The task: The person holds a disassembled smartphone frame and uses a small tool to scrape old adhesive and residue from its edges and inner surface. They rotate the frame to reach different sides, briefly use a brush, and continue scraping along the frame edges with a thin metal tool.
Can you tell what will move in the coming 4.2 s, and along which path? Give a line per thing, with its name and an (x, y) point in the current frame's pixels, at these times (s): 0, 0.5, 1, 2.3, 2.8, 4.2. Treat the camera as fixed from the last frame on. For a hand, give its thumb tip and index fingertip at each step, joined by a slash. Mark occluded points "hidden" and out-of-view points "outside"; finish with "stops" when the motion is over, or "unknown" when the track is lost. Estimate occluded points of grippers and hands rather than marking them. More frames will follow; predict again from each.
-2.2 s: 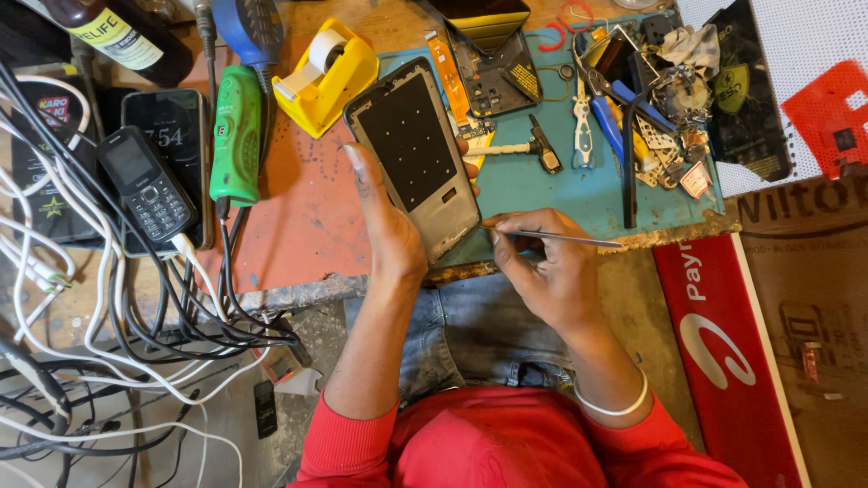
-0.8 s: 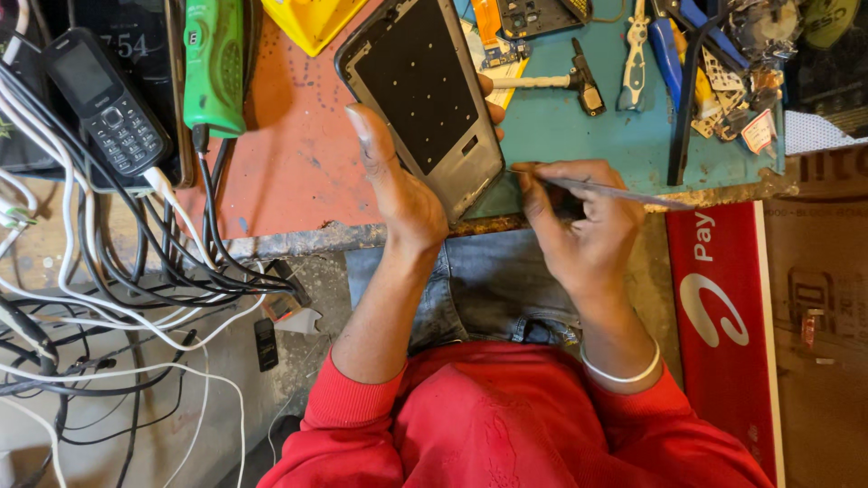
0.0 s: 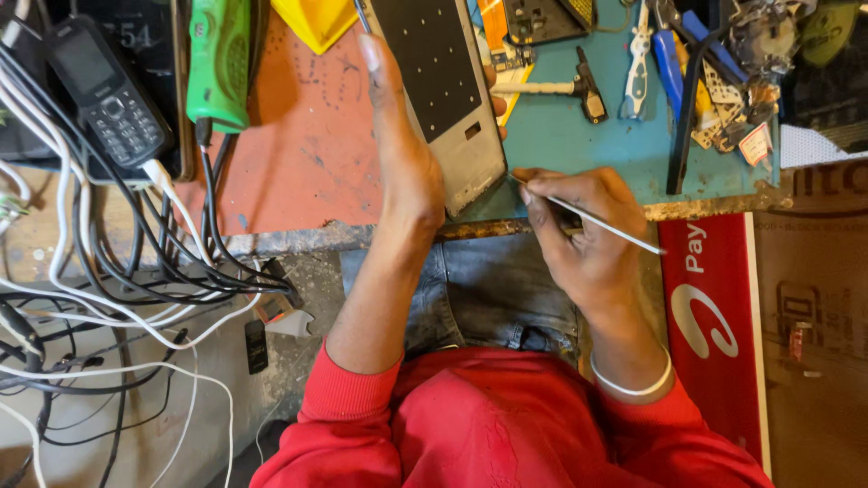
disassembled smartphone frame: (434, 89) (437, 85) (444, 85) (435, 92) (432, 90) (418, 98)
thin metal scraping tool: (589, 216) (590, 180) (600, 172) (591, 189) (583, 190) (553, 246)
left hand: (358, 53)/(468, 55) (360, 39)/(474, 61) (366, 38)/(477, 53) (368, 66)/(473, 69) (363, 65)/(463, 62) (334, 91)/(453, 69)
right hand: (528, 181)/(539, 173) (529, 172)/(540, 160) (533, 170)/(543, 162) (525, 184)/(538, 171) (522, 184)/(532, 171) (476, 246)/(490, 237)

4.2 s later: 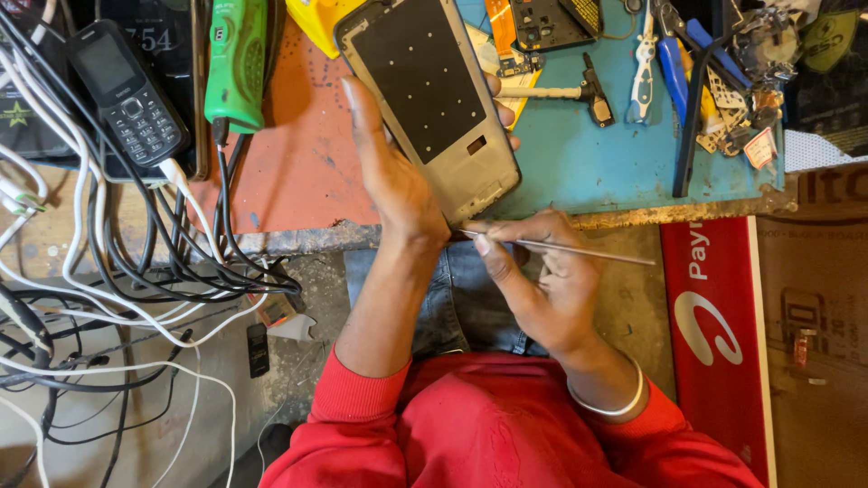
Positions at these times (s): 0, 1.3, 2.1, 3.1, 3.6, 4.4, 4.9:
disassembled smartphone frame: (427, 102) (485, 117) (482, 125) (448, 141) (401, 135) (385, 127) (383, 120)
thin metal scraping tool: (559, 248) (557, 249) (554, 273) (590, 214) (529, 142) stops
left hand: (345, 94)/(462, 74) (411, 73)/(509, 73) (405, 80)/(502, 68) (376, 94)/(471, 78) (312, 124)/(401, 68) (312, 128)/(411, 68) (308, 123)/(413, 63)
right hand: (483, 248)/(497, 239) (473, 248)/(482, 238) (474, 262)/(480, 254) (499, 226)/(510, 201) (594, 147)/(611, 120) (730, 134)/(753, 123) (620, 96)/(650, 68)

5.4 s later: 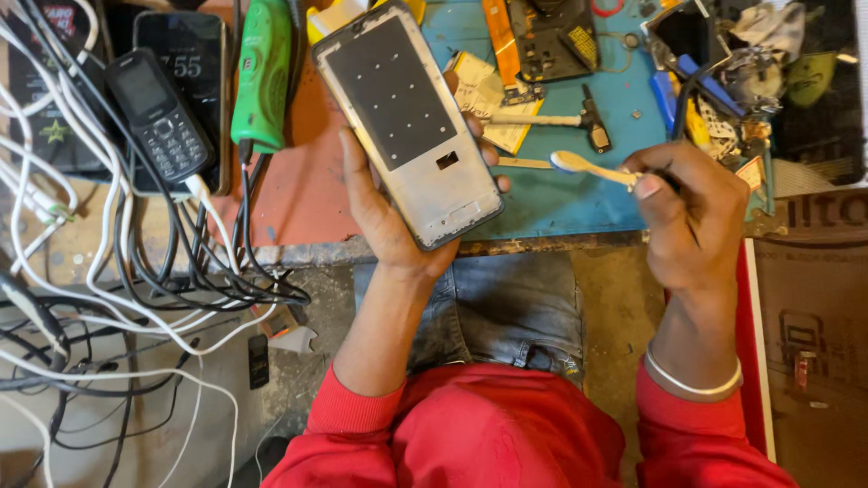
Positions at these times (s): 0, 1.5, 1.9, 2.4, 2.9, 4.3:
disassembled smartphone frame: (407, 125) (366, 135) (376, 120) (381, 137) (381, 132) (426, 139)
white toothbrush: (627, 178) (475, 256) (379, 151) (457, 234) (357, 159) (474, 74)
left hand: (335, 139)/(441, 91) (308, 170)/(396, 94) (333, 179)/(396, 137) (329, 181)/(401, 110) (332, 194)/(423, 133) (367, 168)/(432, 119)
right hand: (641, 181)/(639, 170) (480, 260)/(511, 261) (392, 171)/(425, 176) (446, 238)/(481, 236) (387, 212)/(375, 158) (477, 107)/(477, 70)

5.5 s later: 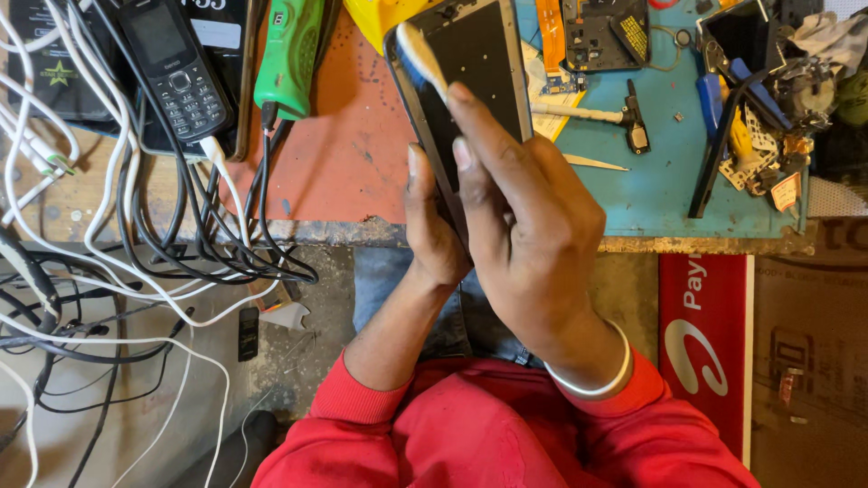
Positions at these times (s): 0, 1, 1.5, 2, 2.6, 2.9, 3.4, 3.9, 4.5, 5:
disassembled smartphone frame: (468, 102) (425, 122) (417, 123) (397, 116) (389, 129) (388, 128) (390, 133) (391, 132) (388, 126) (392, 118)
white toothbrush: (454, 108) (522, 268) (516, 271) (491, 279) (535, 240) (539, 226) (487, 275) (493, 272) (542, 229) (533, 239)
left hand: (403, 160)/(473, 129) (357, 152)/(464, 104) (349, 156)/(457, 105) (333, 159)/(422, 86) (324, 159)/(411, 84) (324, 161)/(410, 76) (325, 162)/(411, 84) (326, 164)/(410, 89) (325, 160)/(414, 85) (331, 158)/(419, 88)
right hand: (469, 157)/(470, 103) (539, 281)/(536, 244) (530, 279)/(524, 244) (511, 282)/(502, 241) (520, 265)/(515, 226) (529, 247)/(532, 215) (504, 274)/(502, 233) (504, 279)/(501, 241) (516, 270)/(513, 231) (526, 272)/(521, 233)

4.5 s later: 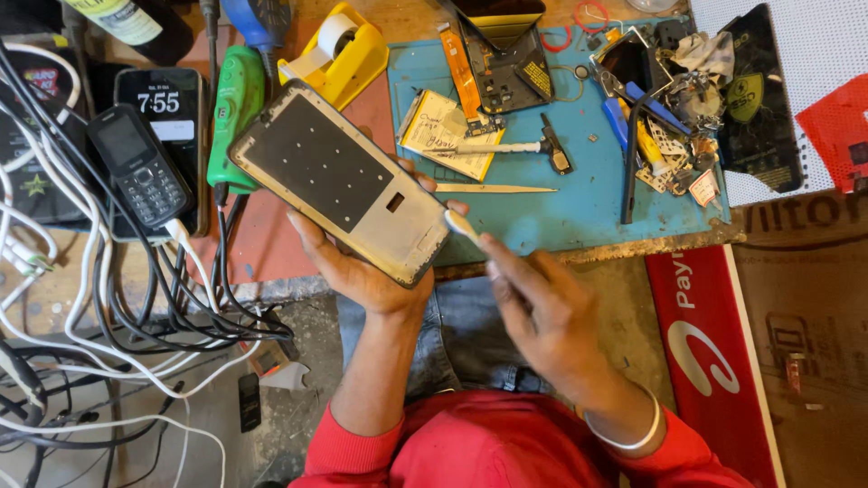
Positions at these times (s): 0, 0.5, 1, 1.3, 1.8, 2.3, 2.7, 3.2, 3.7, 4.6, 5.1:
disassembled smartphone frame: (340, 183) (343, 175) (346, 175) (349, 172) (354, 173) (356, 171) (353, 177) (355, 178) (350, 189) (398, 175) (382, 178)
thin metal scraping tool: (495, 188) (495, 188) (495, 188) (495, 188) (495, 188) (506, 189) (511, 206) (619, 157) (607, 209) (564, 240) (535, 279)
white toothbrush: (491, 253) (484, 265) (473, 277) (436, 304) (578, 217) (637, 167) stops
left hand: (286, 221)/(358, 144) (292, 219)/(364, 146) (298, 219)/(373, 152) (297, 218)/(376, 148) (293, 212)/(376, 146) (293, 206)/(372, 140) (291, 211)/(367, 140) (288, 214)/(379, 144) (291, 242)/(382, 156) (328, 198)/(421, 152) (318, 210)/(414, 158)
right hand: (482, 296)/(471, 259) (493, 296)/(478, 260) (484, 295)/(469, 257) (454, 326)/(441, 291) (578, 227)/(589, 198) (528, 203)/(532, 183) (533, 226)/(529, 197) (599, 200)/(609, 188) (578, 221)/(580, 212) (528, 223)/(554, 214) (518, 235)/(532, 229)

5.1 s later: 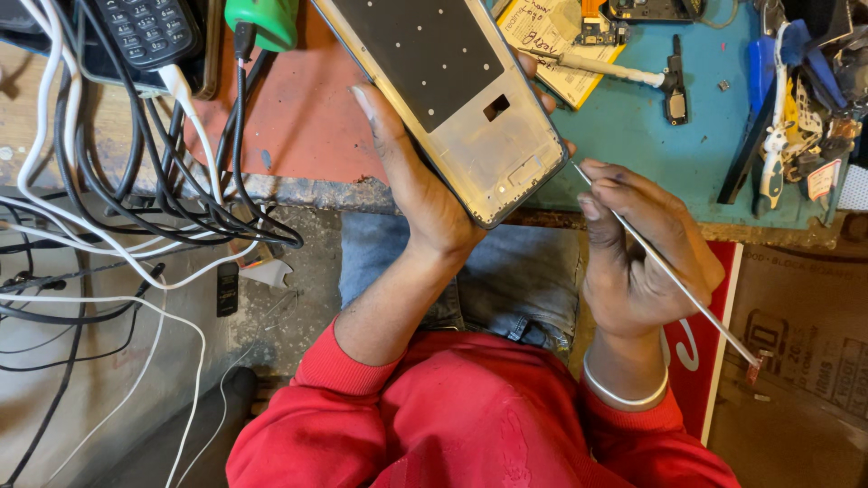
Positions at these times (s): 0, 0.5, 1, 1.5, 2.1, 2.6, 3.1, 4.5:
disassembled smartphone frame: (441, 79) (397, 122) (348, 254) (357, 226) (343, 216) (331, 209) (335, 202) (340, 203)
thin metal scraping tool: (665, 264) (719, 226) (558, 199) (514, 88) (509, 72) (510, 88) (474, 57) (474, 70)
left hand: (353, 102)/(486, 61) (355, 214)/(428, 64) (466, 251)/(354, 160) (464, 198)/(399, 140) (461, 194)/(381, 131) (462, 190)/(386, 127) (469, 187)/(386, 125) (474, 190)/(384, 123)
right hand: (589, 189)/(611, 185) (619, 179)/(652, 180) (514, 174)/(519, 156) (460, 108)/(464, 96) (444, 102)/(457, 95) (445, 115)/(462, 105) (441, 90)/(454, 79) (459, 84)/(474, 71)

